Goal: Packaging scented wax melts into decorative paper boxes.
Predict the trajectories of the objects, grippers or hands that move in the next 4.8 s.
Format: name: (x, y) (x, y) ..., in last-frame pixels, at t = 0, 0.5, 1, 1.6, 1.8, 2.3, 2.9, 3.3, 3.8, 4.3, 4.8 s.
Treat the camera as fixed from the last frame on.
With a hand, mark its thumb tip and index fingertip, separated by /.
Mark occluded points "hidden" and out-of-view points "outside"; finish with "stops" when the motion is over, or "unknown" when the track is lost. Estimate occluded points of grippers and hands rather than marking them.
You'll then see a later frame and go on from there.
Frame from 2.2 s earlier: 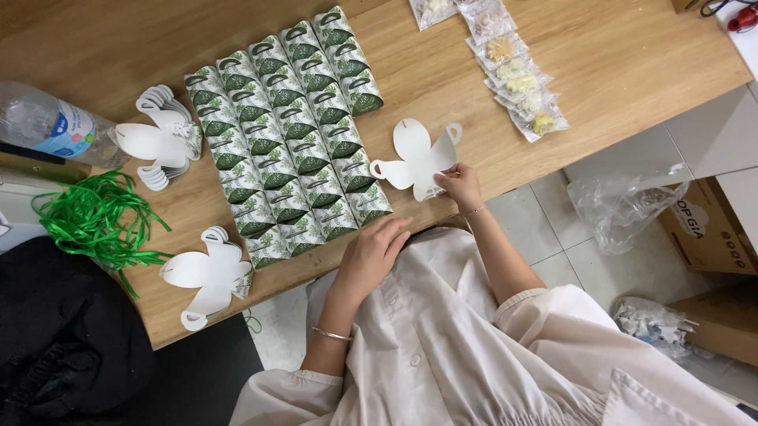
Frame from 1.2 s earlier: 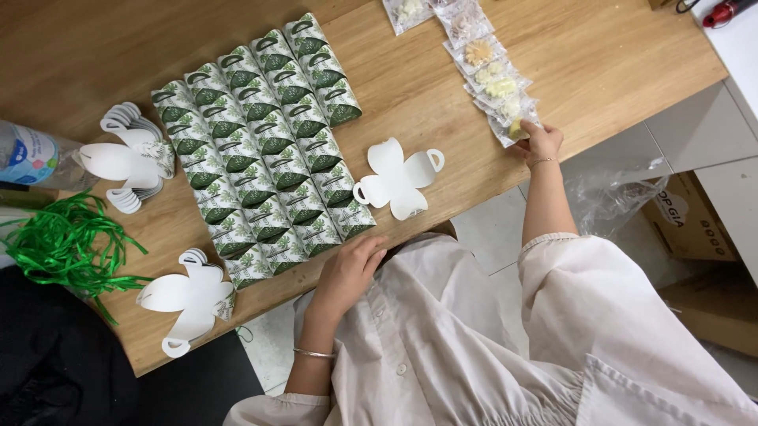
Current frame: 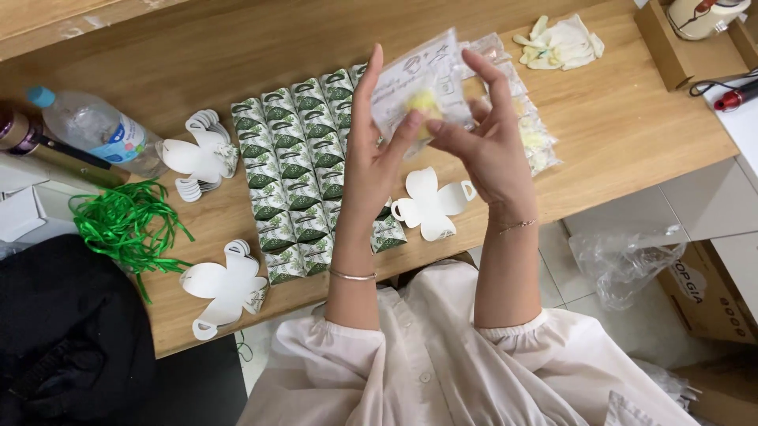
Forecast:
yellow wax melt packet: (420, 97) (394, 162) (404, 171) (405, 166) (408, 164) (410, 165) (415, 166) (380, 137) (412, 123) (500, 124) (501, 124)
left hand: (415, 113)/(378, 54) (410, 180)/(391, 116) (414, 173)/(374, 107) (430, 197)/(368, 99) (434, 195)/(381, 106) (440, 198)/(399, 110) (441, 189)/(403, 134) (388, 138)/(370, 130) (413, 147)/(403, 131) (434, 188)/(415, 167) (420, 198)/(441, 174)
right hand: (432, 126)/(464, 58) (413, 158)/(421, 115) (427, 146)/(438, 122) (445, 135)/(448, 119) (447, 136)/(448, 123) (440, 141)/(439, 130) (447, 142)/(446, 139) (397, 171)/(410, 116) (425, 137)/(428, 113) (515, 131)/(519, 126) (512, 136)/(517, 128)

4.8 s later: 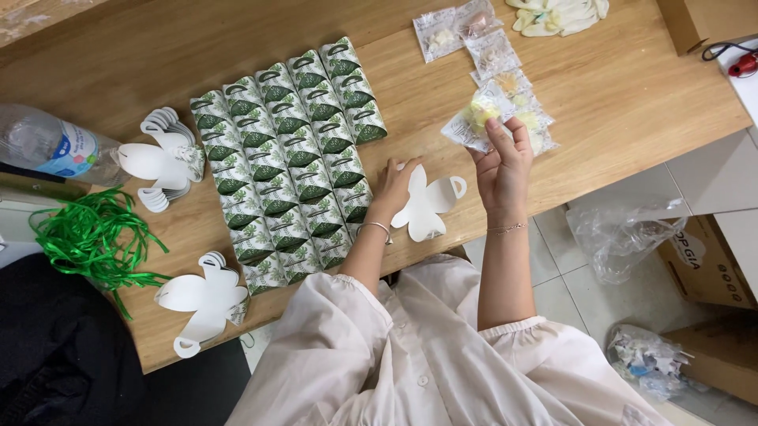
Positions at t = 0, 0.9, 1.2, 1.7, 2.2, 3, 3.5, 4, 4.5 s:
green and white folding paper box: (422, 201) (367, 150) (351, 159) (348, 167) (339, 169) (329, 173) (364, 183) (368, 192) (363, 212)
yellow wax melt packet: (480, 117) (414, 126) (369, 148) (357, 144) (346, 148) (346, 149) (378, 158) hidden hidden
left hand: (402, 183)/(422, 157) (351, 164)/(349, 155) (326, 161)/(340, 149) (356, 169)/(344, 148) (351, 165)/(342, 147) (343, 167)/(338, 150) (372, 176)/(379, 167) (364, 173)/(383, 168) (367, 193)/(335, 141)
right hand: (494, 122)/(499, 112) (432, 132)/(431, 114) (378, 156)/(392, 131) (364, 161)/(379, 137) (358, 163)/(369, 146) (362, 204)/(353, 196) (378, 191)/(376, 171) (383, 165)/(383, 153) (385, 158)/(402, 140)

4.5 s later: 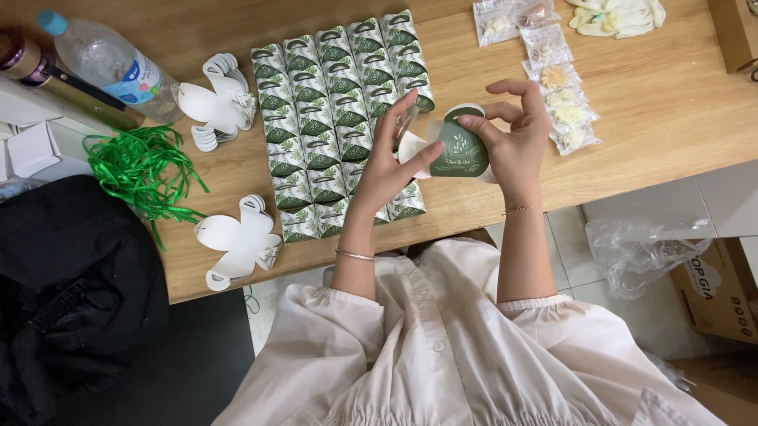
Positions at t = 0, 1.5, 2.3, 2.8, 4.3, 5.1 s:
green and white folding paper box: (452, 147) (443, 164) (429, 142) (421, 135) (421, 133) (423, 144)
left hand: (437, 146)/(411, 93) (434, 144)/(426, 141) (420, 132)/(414, 129) (409, 123)/(402, 123) (434, 135)/(410, 97) (441, 170)/(418, 99)
right hand: (462, 113)/(483, 96) (441, 141)/(447, 132) (431, 136)/(427, 117) (437, 129)/(434, 114) (432, 134)/(433, 111) (416, 153)/(417, 141)

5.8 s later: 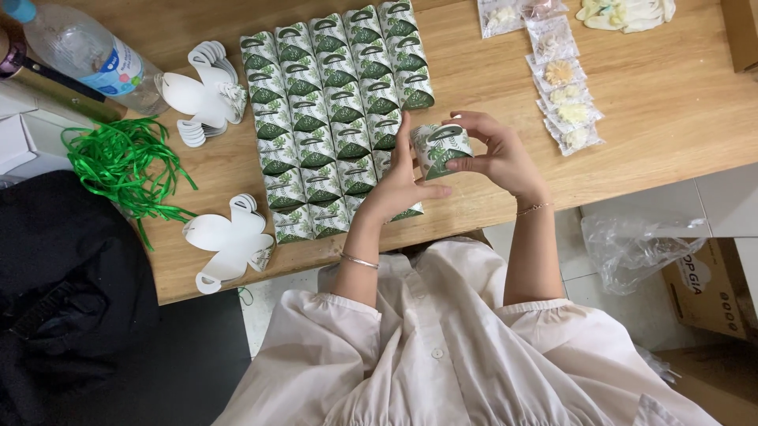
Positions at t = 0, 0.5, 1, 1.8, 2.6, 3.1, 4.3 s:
green and white folding paper box: (441, 149) (427, 136) (430, 138) (421, 131) stops
green and white folding paper box: (232, 240) (232, 240) (235, 247) (229, 248) (282, 185) (467, 164) (450, 180)
left hand: (450, 188)/(408, 111) (282, 230)/(275, 217) (249, 265)/(235, 253) (266, 256)/(262, 249) (318, 225)/(312, 207) (441, 239)/(444, 221) (442, 242)/(443, 234)
right hand: (452, 168)/(451, 124) (429, 151)/(432, 113) (432, 151)/(446, 111) (441, 138)/(438, 135) (392, 171)/(369, 156) (482, 181)/(480, 178) (578, 141)/(593, 151)

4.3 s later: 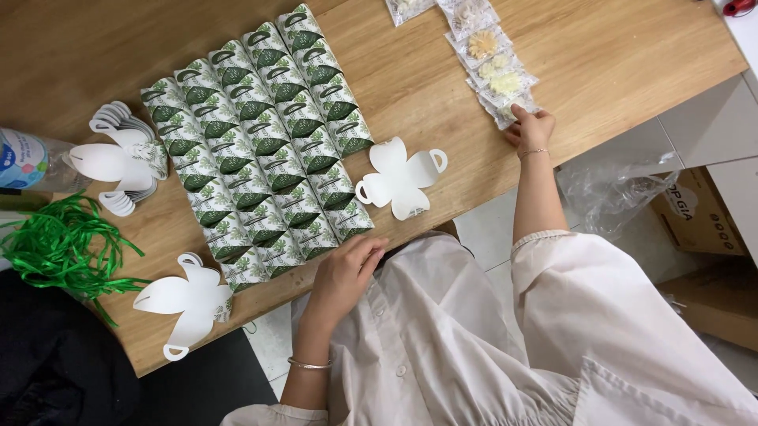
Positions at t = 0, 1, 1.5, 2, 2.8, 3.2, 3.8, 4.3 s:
white wax melt packet: (512, 109) (423, 91) (302, 120) (305, 132) (327, 158) (324, 155) (331, 153) (340, 150)
left hand: (382, 252)/(383, 243) (334, 177)/(328, 146) (286, 134)/(280, 116) (297, 155)/(277, 131) (301, 161)/(280, 116) (311, 167)/(301, 130) (326, 160)/(301, 118) (358, 186)/(320, 121)
right hand: (516, 105)/(533, 111) (431, 125)/(454, 75) (334, 112)/(328, 92) (349, 129)/(341, 103) (340, 128)/(333, 95) (345, 147)/(338, 112) (358, 133)/(350, 106) (369, 122)/(360, 100)

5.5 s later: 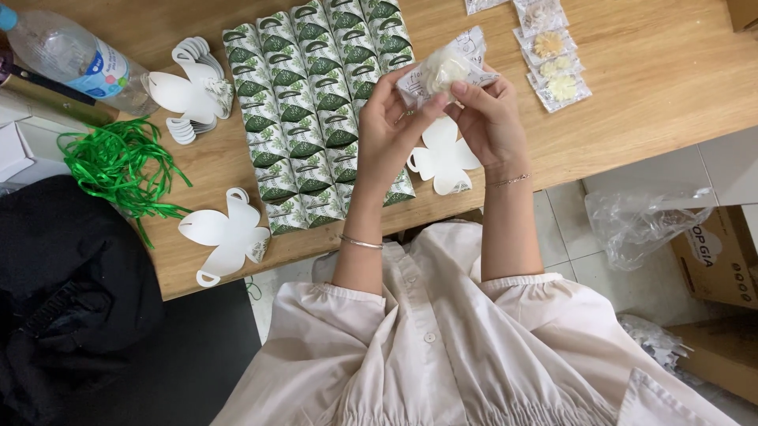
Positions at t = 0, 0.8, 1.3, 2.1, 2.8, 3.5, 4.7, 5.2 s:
white wax melt packet: (445, 72) (451, 73) (423, 71) (422, 76) (429, 69) (430, 68) (422, 80) (426, 75)
left hand: (440, 99)/(420, 67) (415, 95)/(410, 97) (390, 83)/(390, 83) (382, 83)/(384, 87) (389, 81)/(393, 88) (389, 79)/(378, 65) (425, 94)/(394, 59) (422, 91)/(414, 73)
right hand: (459, 84)/(454, 59) (457, 89)/(461, 62) (442, 83)/(454, 44) (465, 63)/(466, 78) (477, 50)/(476, 57) (475, 56)/(475, 61) (464, 66)/(473, 65) (446, 84)/(436, 84)

